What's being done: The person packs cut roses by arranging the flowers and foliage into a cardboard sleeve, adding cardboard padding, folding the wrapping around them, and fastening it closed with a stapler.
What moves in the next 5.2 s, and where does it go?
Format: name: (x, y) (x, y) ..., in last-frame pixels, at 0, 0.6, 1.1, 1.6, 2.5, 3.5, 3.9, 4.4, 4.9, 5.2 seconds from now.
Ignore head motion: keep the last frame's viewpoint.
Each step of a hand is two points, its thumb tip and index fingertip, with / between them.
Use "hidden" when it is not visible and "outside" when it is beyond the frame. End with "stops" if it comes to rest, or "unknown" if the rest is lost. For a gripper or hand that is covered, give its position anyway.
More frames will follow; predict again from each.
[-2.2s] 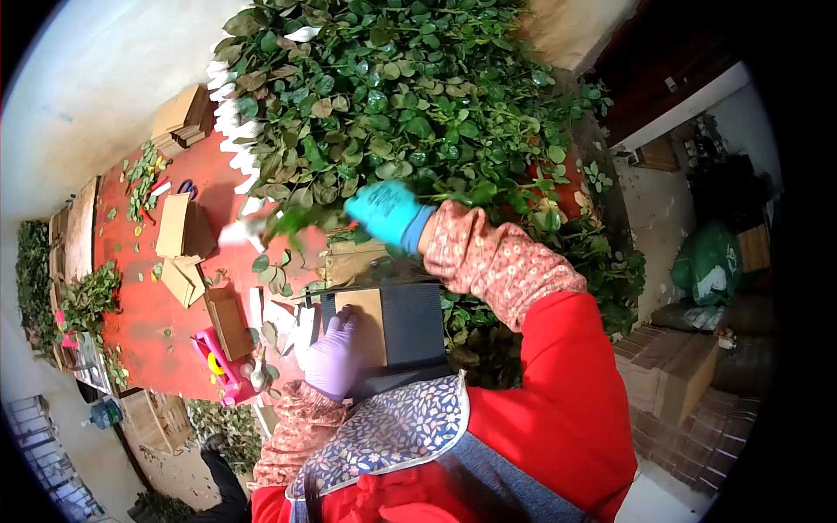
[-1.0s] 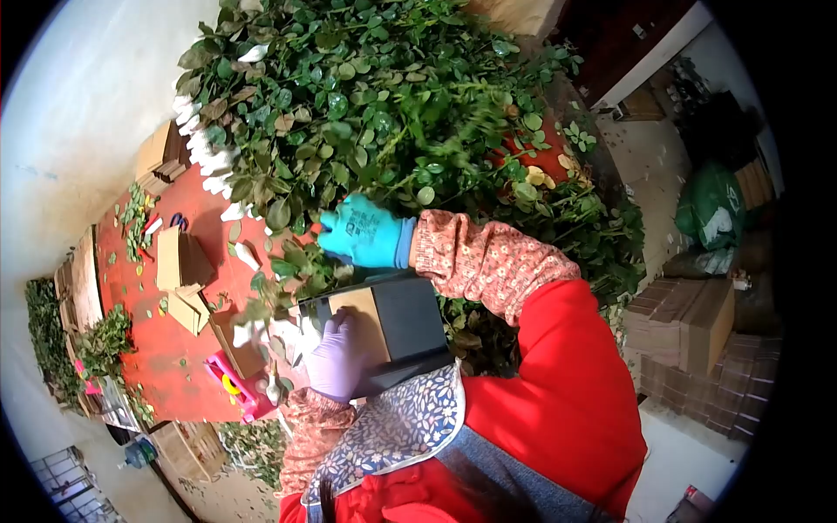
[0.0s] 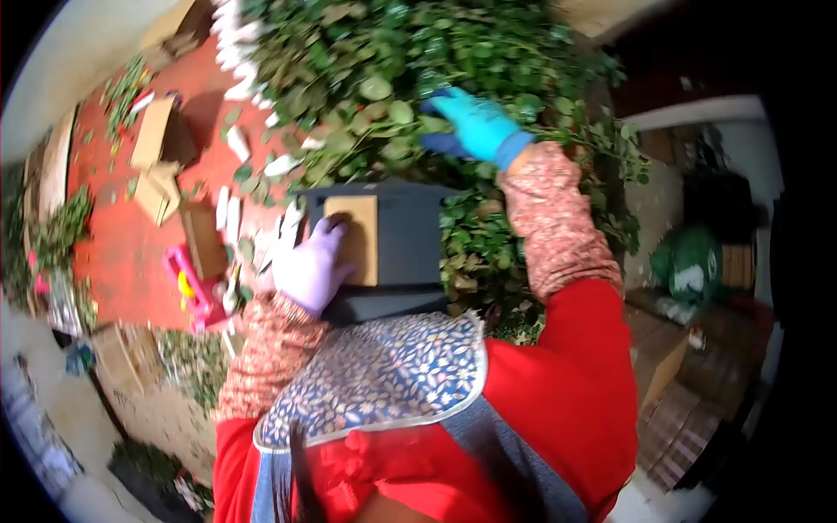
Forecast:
long-stemmed rose: (425, 124) (447, 60) (461, 243) (457, 279) (421, 286) stops
long-stemmed rose: hidden hidden hidden hidden (334, 144) (360, 133) stops
long-stemmed rose: hidden hidden hidden hidden hidden (367, 18) (367, 28) (360, 130) (456, 162) (487, 258)
white mesh bud sleeve: hidden hidden hidden hidden hidden hidden hidden (226, 161) (303, 194) (392, 263)
white mesh bud sleeve: hidden (283, 45) (328, 271) (353, 286) hidden hidden hidden hidden (345, 288) (345, 288)
left hand: (348, 268)/(347, 224) (346, 265)/(345, 225) (337, 256)/(347, 226) (346, 287)/(346, 229) (352, 295)/(354, 229) (350, 291)/(347, 232) (348, 287)/(349, 225) (354, 294)/(354, 226) (344, 291)/(344, 229) (346, 291)/(342, 228)
right hand: (428, 136)/(428, 102) (483, 88)/(484, 58) (520, 252)/(507, 241) (483, 297)/(485, 286) (375, 136)/(359, 120) (360, 30)/(361, 20) (360, 43)/(362, 34) (384, 118)/(376, 109) (508, 166)/(504, 154) (526, 252)/(515, 247)

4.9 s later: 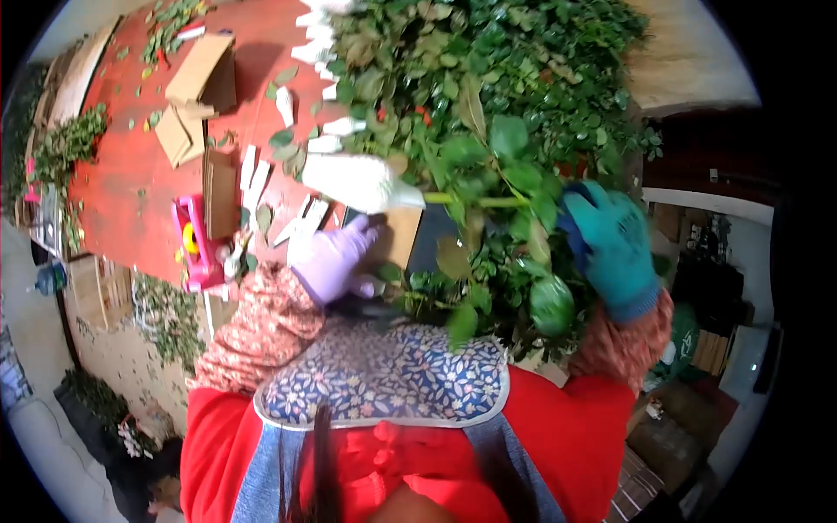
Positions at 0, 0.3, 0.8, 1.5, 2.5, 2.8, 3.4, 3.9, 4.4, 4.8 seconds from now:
long-stemmed rose: (523, 203) (503, 290) (473, 282) (435, 289) stops
long-stemmed rose: hidden hidden hidden (441, 75) (426, 111) (644, 137) (482, 253) (468, 264) (445, 265) (445, 265)
long-stemmed rose: hidden hidden hidden hidden hidden hidden hidden hidden (432, 97) (434, 126)
white mesh bud sleeve: hidden hidden hidden hidden hidden hidden hidden hidden (343, 92) (339, 151)
white mesh bud sleeve: hidden hidden hidden hidden (311, 127) (715, 85) (393, 233) (373, 242) stops
white mesh bud sleeve: (360, 183) (410, 270) (386, 266) stops
left hand: (364, 288)/(383, 227) (366, 288)/(379, 225) (365, 285)/(379, 250) (364, 276)/(368, 267) (364, 283)/(368, 269) (364, 278)/(367, 269) (362, 272)/(370, 256) (372, 276)/(388, 256) stops
right hand: (566, 221)/(568, 210) (541, 294)/(532, 287) (496, 292)/(499, 294) (445, 88)/(447, 73) (437, 114)/(424, 100) (648, 154)/(637, 124) (498, 271)/(499, 266) (508, 280)/(510, 264) (429, 105)/(436, 98) (445, 126)/(443, 114)

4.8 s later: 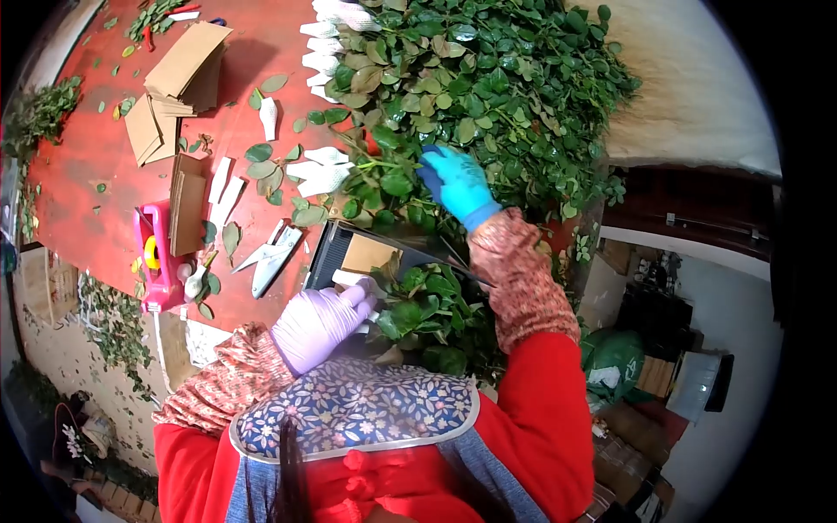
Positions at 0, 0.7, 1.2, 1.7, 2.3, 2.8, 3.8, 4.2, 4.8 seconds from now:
long-stemmed rose: (418, 165) (438, 307) (436, 295) (408, 289) stops
long-stemmed rose: hidden hidden hidden hidden (420, 121) (436, 123) (670, 207) (685, 282) (455, 279)
white mesh bud sleeve: (320, 177) (333, 289) (361, 255) (357, 266) stops
left hand: (348, 316)/(368, 297) (351, 304)/(363, 281) (340, 306)/(365, 290) (347, 311)/(364, 295) (357, 317)/(376, 291) (354, 324)/(375, 301) (349, 319)/(368, 301) (342, 319)/(371, 283) (346, 306)/(371, 282)
right hand: (429, 166)/(429, 154) (463, 311)/(470, 301) (453, 312)/(452, 300) (426, 166)/(418, 145) (406, 133)/(413, 117) (420, 144)/(431, 142) (704, 244)/(707, 215) (733, 296)/(733, 269) (466, 291)/(466, 278)

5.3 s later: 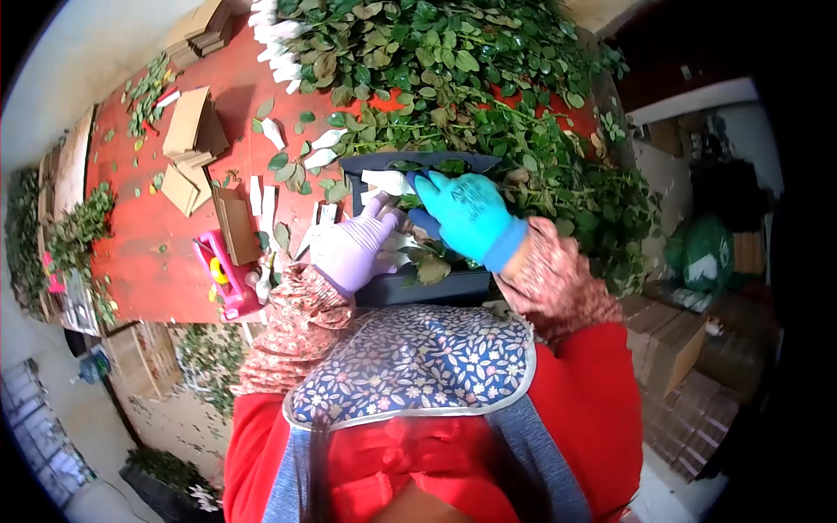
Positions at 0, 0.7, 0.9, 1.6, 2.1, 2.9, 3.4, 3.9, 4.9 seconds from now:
long-stemmed rose: (438, 187) (440, 202) (438, 203) (431, 206) (429, 195) (424, 194) (418, 187) stops
white mesh bud sleeve: (385, 182) (399, 192) (397, 195) (391, 200) (325, 268) (322, 267) hidden hidden hidden
white mesh bud sleeve: (368, 206) (368, 206) (368, 206) (368, 206) (368, 206) (333, 246) hidden hidden hidden
left hand: (388, 264)/(398, 217) (387, 270)/(397, 219) (387, 270)/(398, 224) (366, 205)/(366, 202) (312, 224)/(314, 221) (305, 216)/(309, 221) (340, 216)/(336, 220) (376, 226)/(375, 232) (376, 239)/(367, 238)
right hand: (426, 210)/(423, 183) (431, 206)/(431, 189) (433, 204)/(427, 191) (429, 198)/(416, 182) (427, 200)/(419, 184) (419, 203)/(422, 179) (436, 223)/(428, 208) stops

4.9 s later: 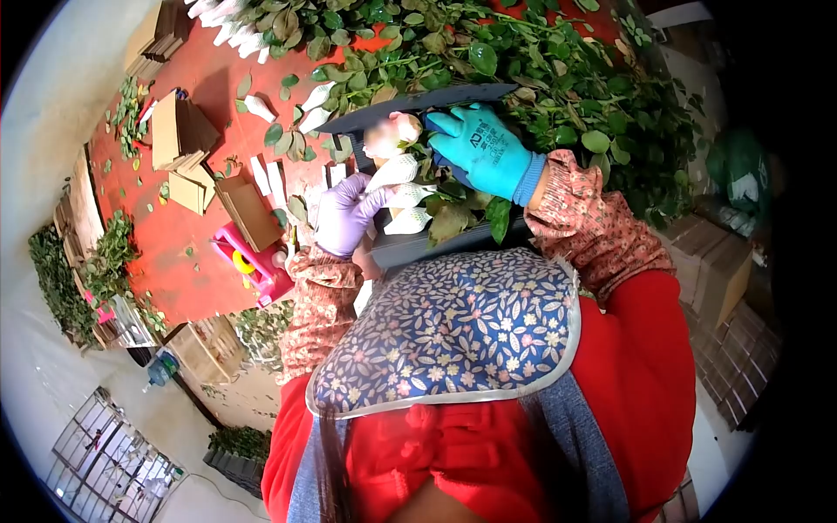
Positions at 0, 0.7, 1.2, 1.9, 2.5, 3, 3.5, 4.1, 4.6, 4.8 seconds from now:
long-stemmed rose: (439, 195) (439, 195) (439, 195) (439, 195) (439, 195) (439, 195) (439, 195) (422, 192) (421, 196) (417, 198)
white mesh bud sleeve: (408, 221) (408, 221) (408, 221) (405, 222) (339, 313) hidden hidden hidden hidden hidden
left hand: (389, 192)/(380, 192) (382, 202)/(372, 186) (328, 306)/(323, 294) (396, 228)/(386, 222) (340, 316)/(327, 319) (351, 259)/(361, 240) (362, 196)/(361, 168) (407, 227)/(407, 214) (407, 231)/(398, 194) (411, 228)/(400, 195)
right hand: (453, 158)/(438, 141) (456, 192)/(449, 177) (458, 187)/(452, 176) (436, 215)/(441, 206) (450, 211)/(455, 206) (449, 209)/(458, 205) (449, 192)/(454, 181) (430, 191)/(424, 181) (438, 194)/(427, 185) (441, 196)/(432, 185)

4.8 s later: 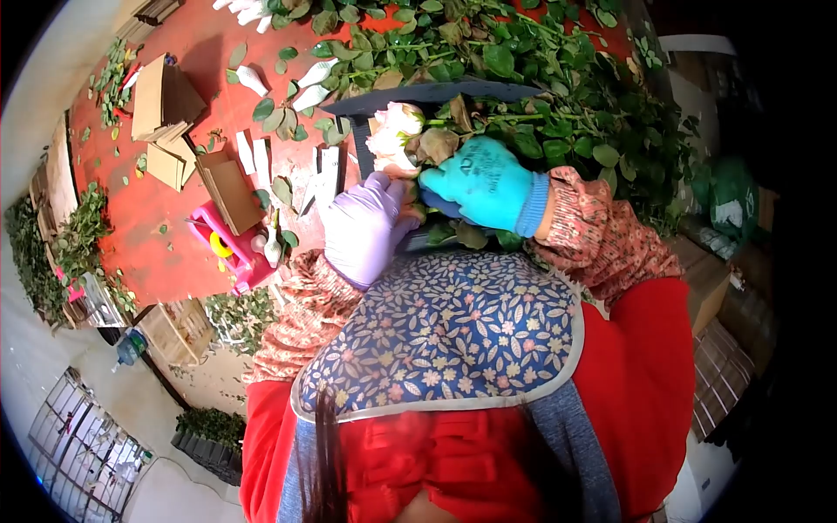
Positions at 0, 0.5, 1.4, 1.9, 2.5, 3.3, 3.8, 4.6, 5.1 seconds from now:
long-stemmed rose: (399, 144) (399, 144) (399, 144) (399, 144) (399, 144) (414, 138) (416, 136) (408, 138) (403, 144)
long-stemmed rose: (424, 120) (424, 120) (426, 119) (434, 125) (450, 169) (443, 167) (444, 160) (471, 147) (416, 114)
left hand: (409, 222)/(401, 186) (409, 222)/(408, 185) (411, 221)/(414, 172) (413, 222)/(415, 175) (413, 223)/(412, 168) (404, 220)/(397, 180) (420, 225)/(406, 173) (405, 219)/(407, 155) (402, 215)/(417, 168)
right hand: (443, 191)/(435, 178) (437, 160)/(430, 150) (448, 131)/(444, 119) (440, 133)/(441, 119) (460, 171)/(442, 150) (441, 157)/(425, 136) (445, 153)/(444, 130) (485, 160)/(480, 137) (430, 123)/(416, 109)

